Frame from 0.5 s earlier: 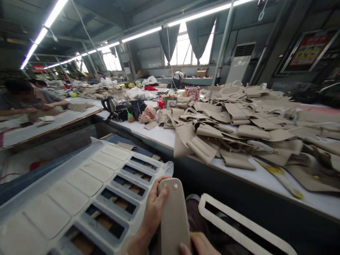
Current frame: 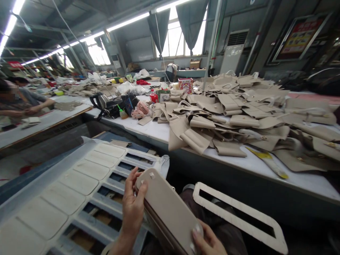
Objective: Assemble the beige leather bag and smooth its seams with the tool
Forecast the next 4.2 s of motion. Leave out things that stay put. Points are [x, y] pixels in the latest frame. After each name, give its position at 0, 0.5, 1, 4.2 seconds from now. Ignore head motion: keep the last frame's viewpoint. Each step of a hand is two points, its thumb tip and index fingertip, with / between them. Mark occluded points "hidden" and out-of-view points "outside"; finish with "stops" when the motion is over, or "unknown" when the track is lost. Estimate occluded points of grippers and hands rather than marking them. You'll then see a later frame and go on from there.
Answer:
beige leather bag body: [155, 225] [156, 231] [148, 228] [171, 203]
beige oval base panel with metal studs: [169, 212] outside [155, 250] [165, 227]
left hand: [142, 180]/[137, 169] [152, 246]/[148, 233] [150, 240]/[148, 254] [166, 193]/[178, 189]

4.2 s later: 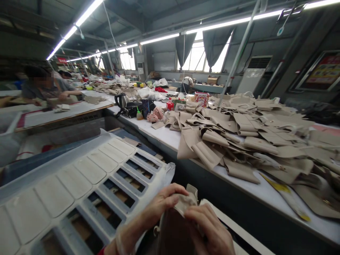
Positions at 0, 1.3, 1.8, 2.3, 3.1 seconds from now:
beige leather bag body: [182, 211] [178, 234] [181, 227] [190, 206] [194, 209]
beige oval base panel with metal studs: [174, 234] hidden hidden [179, 233] [177, 222]
left hand: [179, 199]/[189, 198] [196, 214]/[200, 210] [186, 194]/[194, 196] [162, 221]/[183, 187] [180, 196]/[181, 191]

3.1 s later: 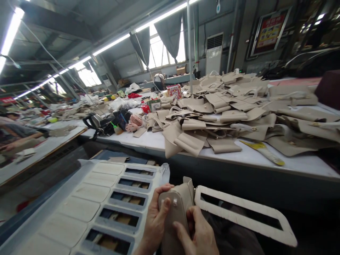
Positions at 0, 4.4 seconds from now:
left hand: [167, 197]/[169, 191] [117, 178]/[115, 174]
right hand: [179, 220]/[184, 224] [186, 148]/[188, 140]

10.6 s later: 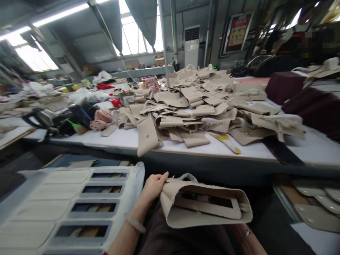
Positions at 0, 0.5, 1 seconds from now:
beige leather bag shell with handles: [205, 209] [201, 208] [197, 208]

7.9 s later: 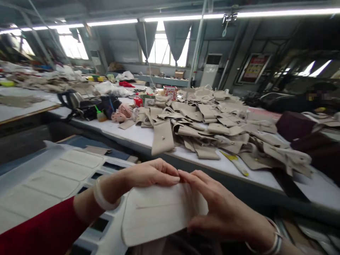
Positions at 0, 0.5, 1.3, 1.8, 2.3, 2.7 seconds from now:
white oblong frame template: hidden [218, 211] [196, 204] hidden hidden hidden
beige leather bag shell with handles: [176, 195] [176, 195] [204, 217] [192, 214] [191, 210] [198, 215]
bag lining with white oval base: [162, 211] [222, 173] [210, 197] [197, 203] [198, 199] [201, 200]
left hand: [183, 184]/[186, 189] [187, 168]/[190, 162] [177, 191]/[181, 184] unknown
right hand: [192, 228]/[177, 174] [237, 190]/[248, 163] [221, 213]/[219, 189] [217, 216]/[203, 201] [213, 215]/[202, 197] [214, 217]/[202, 198]

